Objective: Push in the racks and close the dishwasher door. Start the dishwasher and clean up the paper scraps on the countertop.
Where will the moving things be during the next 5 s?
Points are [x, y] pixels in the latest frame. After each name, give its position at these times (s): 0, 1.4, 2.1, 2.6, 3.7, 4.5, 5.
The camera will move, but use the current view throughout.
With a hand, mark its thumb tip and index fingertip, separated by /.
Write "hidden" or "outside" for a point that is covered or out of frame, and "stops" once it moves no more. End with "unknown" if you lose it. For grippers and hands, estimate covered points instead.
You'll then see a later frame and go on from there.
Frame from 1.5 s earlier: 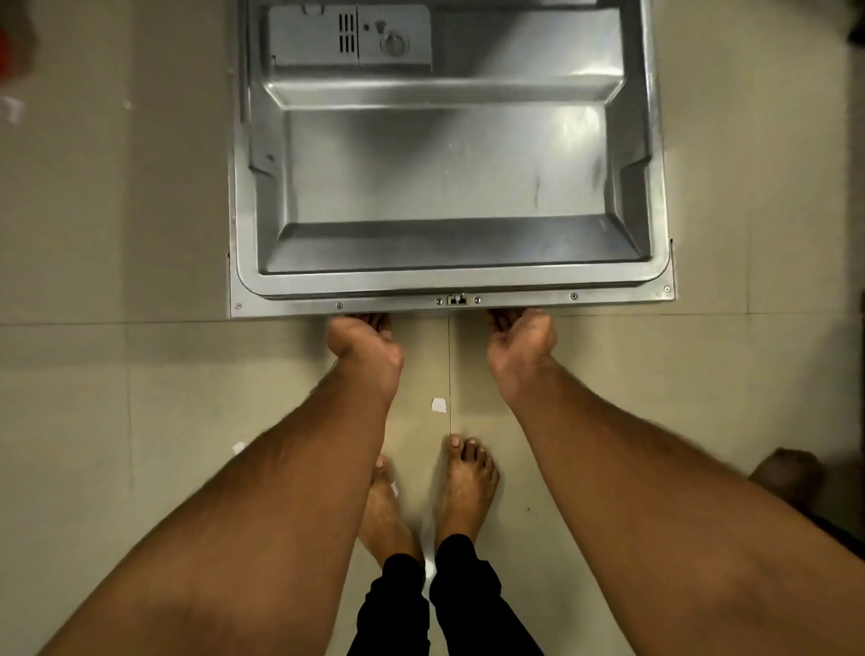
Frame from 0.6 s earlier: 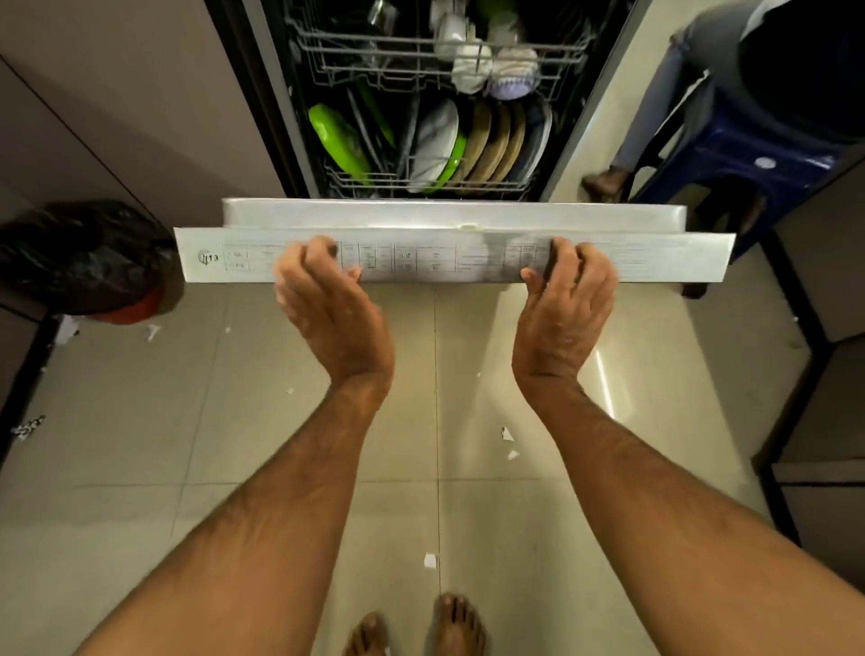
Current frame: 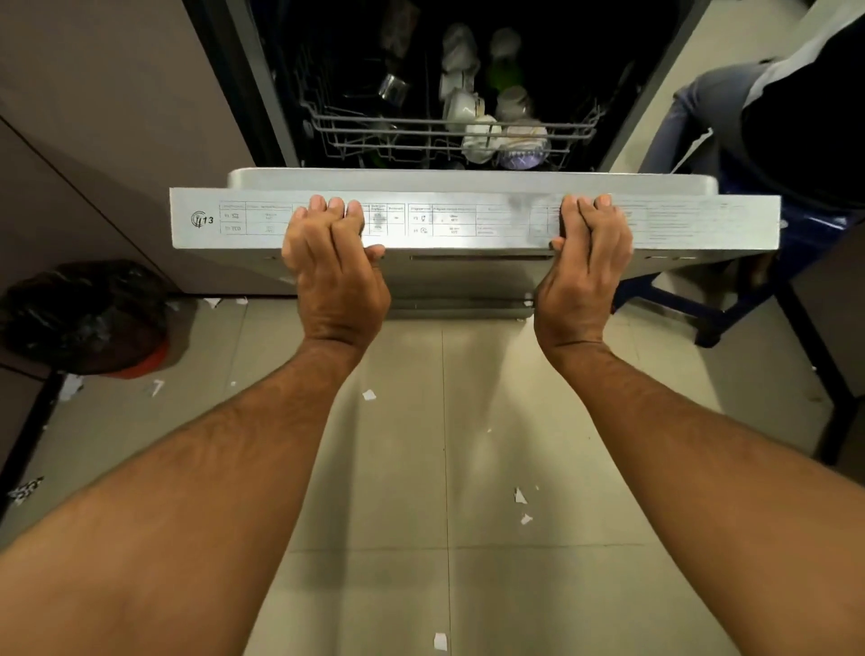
stainless steel dishwasher door: [459, 260] [465, 100] [456, 77] [452, 81] [397, 39] stops
left hand: [359, 236]/[342, 210] [368, 22]/[348, 10] outside outside outside outside outside
right hand: [578, 237]/[587, 199] [562, 42]/[568, 6] outside outside outside outside outside

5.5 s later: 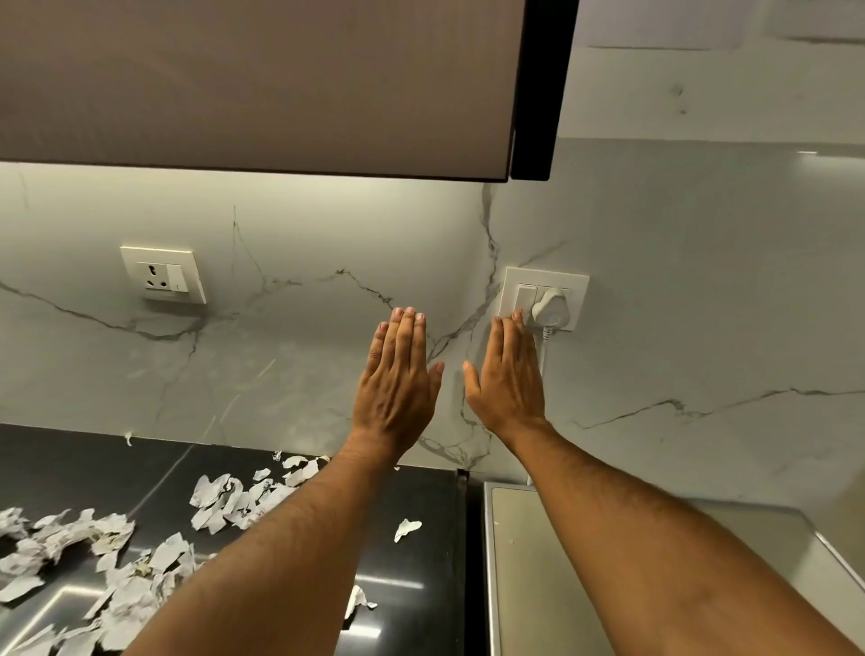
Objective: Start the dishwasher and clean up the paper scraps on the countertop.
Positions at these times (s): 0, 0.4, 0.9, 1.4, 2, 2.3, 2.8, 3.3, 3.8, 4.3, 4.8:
left hand: [435, 362]/[411, 318] [433, 393]/[410, 345] [471, 557]/[438, 486] outside outside outside outside outside outside outside outside
right hand: [467, 364]/[500, 323] [481, 400]/[509, 353] [540, 543]/[573, 477] outside outside outside outside outside outside outside outside

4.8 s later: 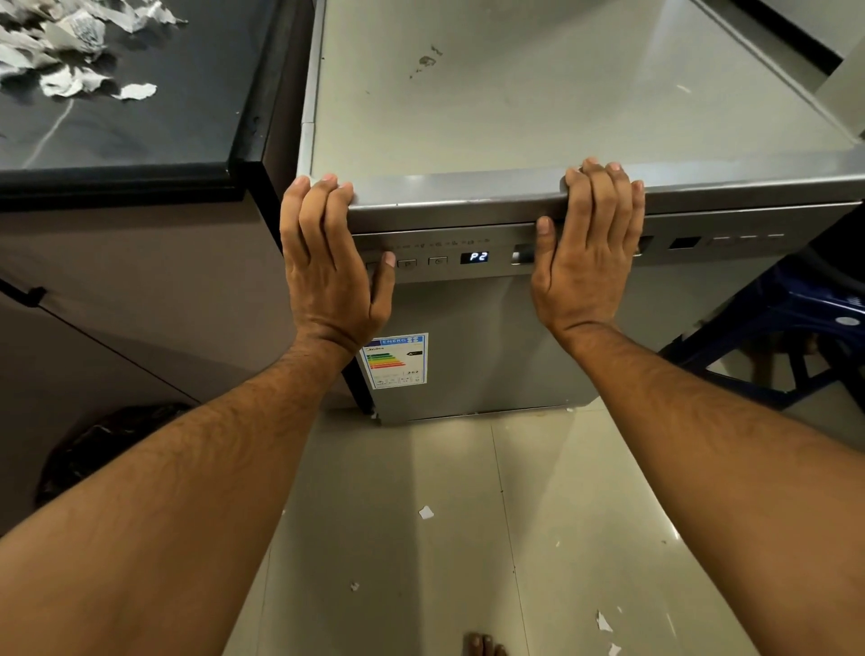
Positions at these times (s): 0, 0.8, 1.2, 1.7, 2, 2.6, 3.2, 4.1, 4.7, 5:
left hand: [384, 247]/[336, 185] [383, 255]/[337, 187] [384, 251]/[338, 188] [383, 252]/[336, 186] [382, 251]/[337, 186] [380, 252]/[338, 186] [269, 164]/[194, 64] unknown
right hand: [555, 210]/[586, 167] [555, 212]/[584, 167] [554, 211]/[585, 168] [554, 210]/[585, 169] [554, 210]/[585, 169] [553, 210]/[584, 170] [428, 144]/[462, 87] outside unknown

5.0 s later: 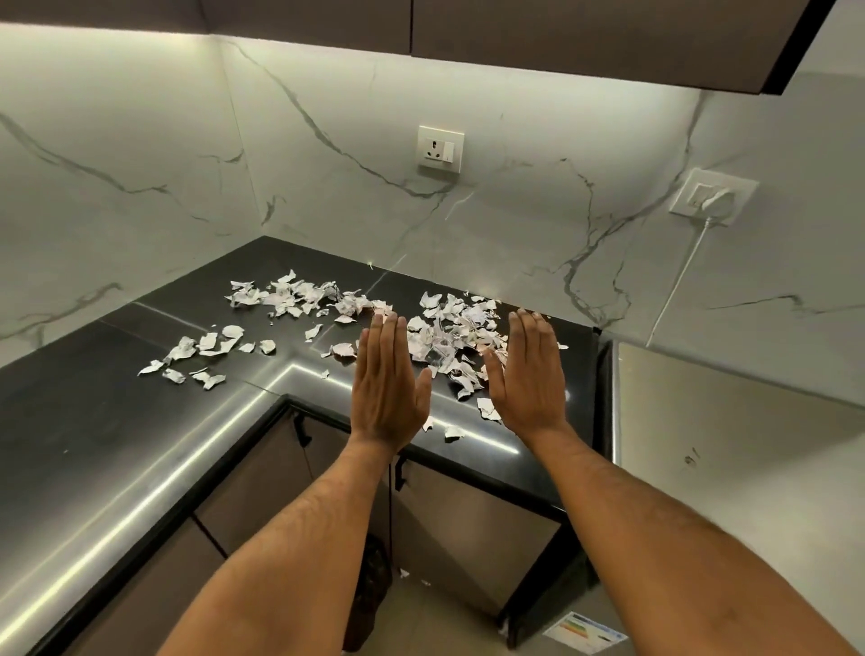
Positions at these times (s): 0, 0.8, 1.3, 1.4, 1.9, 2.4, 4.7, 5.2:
handful of white paper scraps: [453, 338] [453, 338] [432, 334] [429, 340] [431, 348] [438, 328] hidden [319, 563]
left hand: [426, 370]/[395, 323] [465, 412]/[454, 377] [419, 344]/[396, 320] [407, 335]/[377, 316] [415, 311]/[388, 306] [435, 302]/[431, 296] unknown
right hand: [492, 347]/[518, 318] [481, 377]/[510, 366] [439, 331]/[456, 320] [451, 320]/[467, 312] [458, 300]/[465, 299] [438, 303]/[434, 300] unknown

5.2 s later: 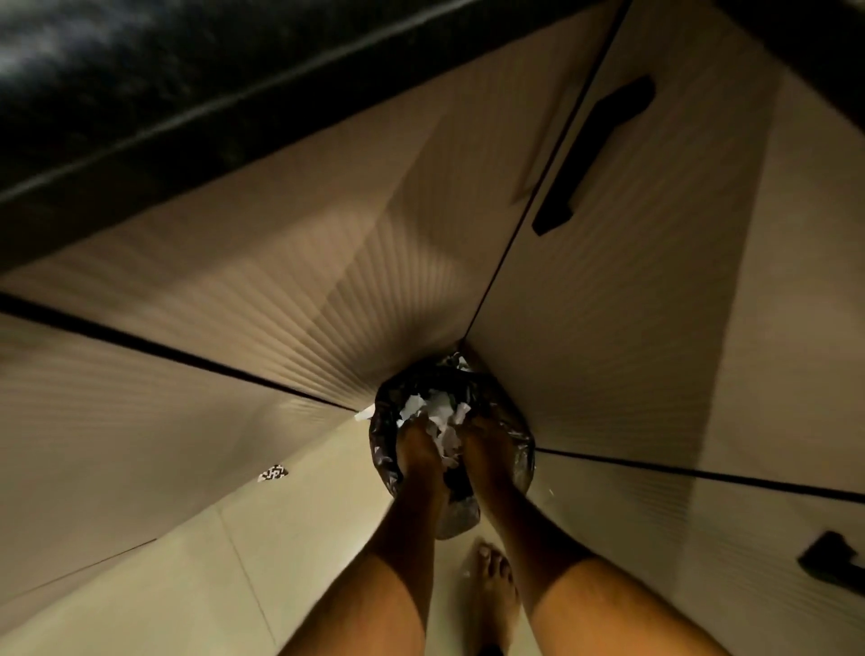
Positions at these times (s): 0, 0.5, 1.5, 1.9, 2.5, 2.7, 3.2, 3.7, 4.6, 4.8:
handful of white paper scraps: [441, 422] [446, 475] hidden hidden hidden hidden hidden hidden hidden hidden
right hand: [458, 427]/[455, 427] [479, 434]/[488, 408] unknown

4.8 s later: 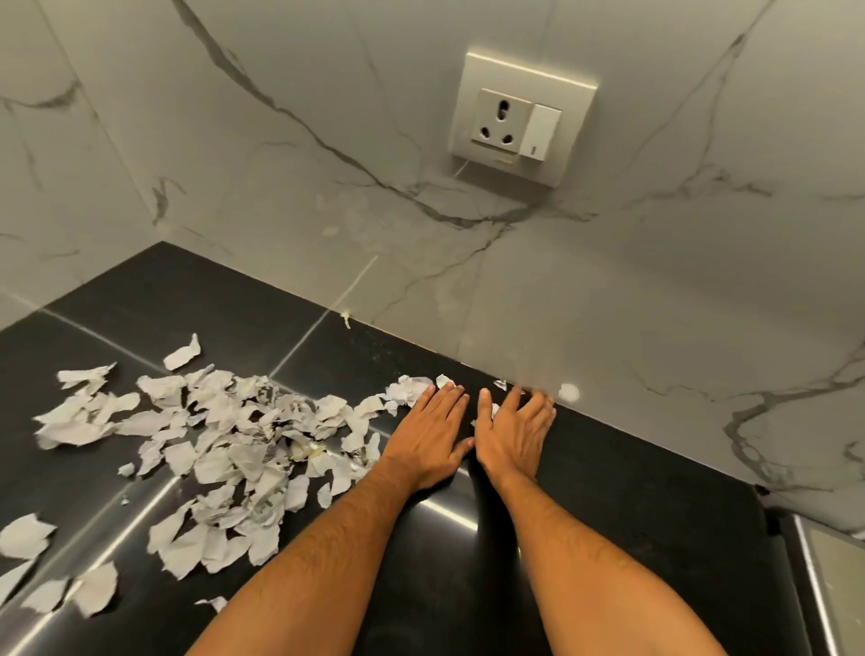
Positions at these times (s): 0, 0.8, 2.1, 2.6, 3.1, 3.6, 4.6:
pile of torn white paper scraps: [236, 446] [204, 438] [186, 477] [148, 479] [122, 520] [122, 520] [209, 471]
left hand: [475, 434]/[465, 388] [290, 490]/[304, 426] [203, 650]/[239, 555] [121, 622]/[133, 536] outside outside [196, 436]/[145, 398]
right hand: [485, 393]/[522, 389] [295, 440]/[314, 420] [247, 598]/[319, 550] [125, 575]/[208, 508] outside outside [291, 394]/[334, 358]

